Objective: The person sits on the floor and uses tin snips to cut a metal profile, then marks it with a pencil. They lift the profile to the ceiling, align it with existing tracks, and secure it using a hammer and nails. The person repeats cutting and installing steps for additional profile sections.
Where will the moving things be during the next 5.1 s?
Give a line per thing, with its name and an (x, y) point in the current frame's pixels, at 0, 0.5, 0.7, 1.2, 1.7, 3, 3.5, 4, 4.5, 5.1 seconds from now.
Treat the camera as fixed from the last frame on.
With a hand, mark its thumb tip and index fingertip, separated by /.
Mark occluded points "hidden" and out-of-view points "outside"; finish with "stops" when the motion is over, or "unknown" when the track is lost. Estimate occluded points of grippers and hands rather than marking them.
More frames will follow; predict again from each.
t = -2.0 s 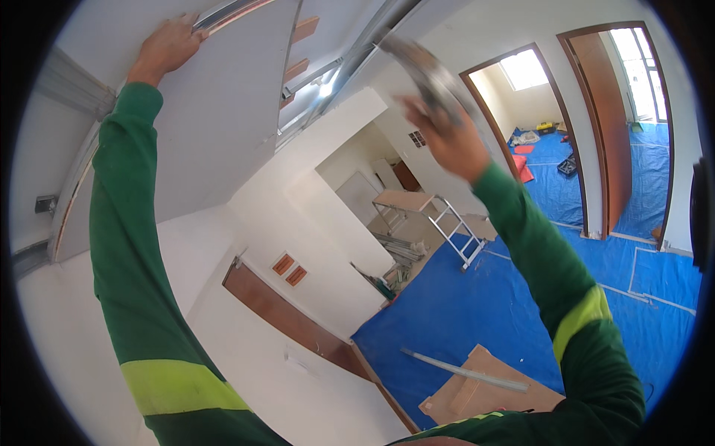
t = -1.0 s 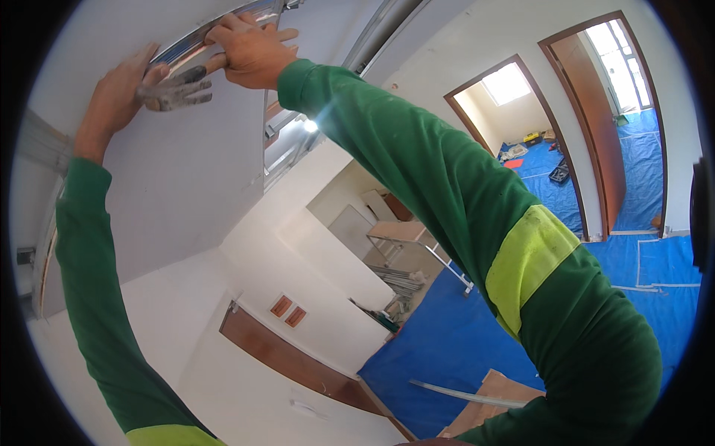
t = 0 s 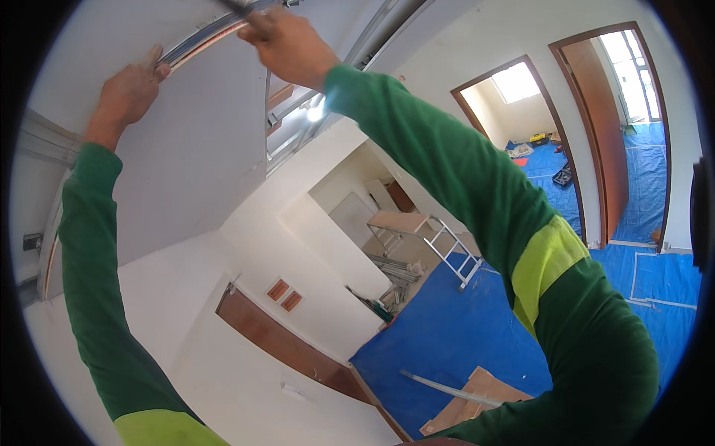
claw hammer with wooden handle: (264, 25) (318, 51) (332, 32) (279, 53) (272, 63) (185, 122) (490, 227) (511, 245) (512, 247) (518, 274)
left hand: (161, 64)/(154, 54) (161, 67)/(157, 59) (160, 61)/(157, 52) (152, 77)/(151, 68) (152, 77)/(154, 61) (155, 75)/(151, 68) (81, 145)/(54, 141) (79, 161)/(67, 161) (77, 163)/(65, 162) (225, 20)/outside
right hand: (240, 43)/(239, 26) (273, 35)/(312, 40) (280, 36)/(310, 34) (232, 34)/(267, 48) (233, 52)/(269, 63) (137, 127)/(152, 106) (483, 217)/(475, 230) (508, 233)/(505, 252) (511, 237)/(505, 254) (519, 263)/(513, 279)

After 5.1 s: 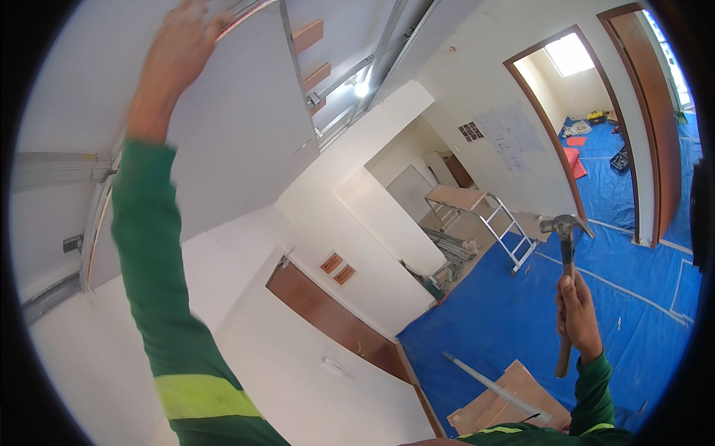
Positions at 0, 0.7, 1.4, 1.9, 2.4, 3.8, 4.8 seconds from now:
claw hammer with wooden handle: (567, 285) (597, 326) (594, 325) (602, 341) (490, 97) (532, 241) (546, 410)
left hand: (225, 15)/outside (253, 7)/(248, 1) (255, 3)/outside (244, 13)/outside (198, 55)/(188, 46) (159, 173)/(142, 159) (197, 375)/(177, 345)
right hand: (571, 274)/(561, 289) (598, 315)/(589, 330) (595, 317)/(587, 331) (604, 329)/(594, 342) (478, 121)/(483, 133) (529, 235)/(522, 248) (544, 417)/(548, 419)

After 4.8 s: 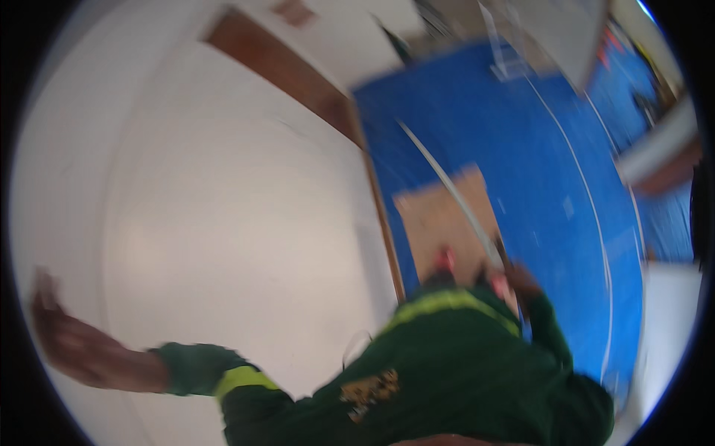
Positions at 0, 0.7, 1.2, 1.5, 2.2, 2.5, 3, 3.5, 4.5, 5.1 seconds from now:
claw hammer with wooden handle: (506, 265) (500, 379) (433, 368) (426, 376) (445, 390) (447, 403) (463, 391) (480, 359) (485, 390) (463, 389)
left hand: (68, 298)/(32, 262) (406, 281)/(406, 278) (437, 211)/(436, 211) (432, 240)/(431, 237) outside outside (446, 345)/(449, 340) (463, 316)/(467, 305) (456, 324)/(457, 315) (445, 330)/(444, 324)
right hand: (502, 273)/(504, 277) (491, 377)/(487, 381) (421, 367)/(421, 370) (421, 374)/(417, 373) (433, 395)/(428, 394) (438, 406)/(436, 405) (447, 393)/(450, 394) (475, 366)/(479, 355) (496, 386)/(502, 378) (460, 392)/(454, 391)

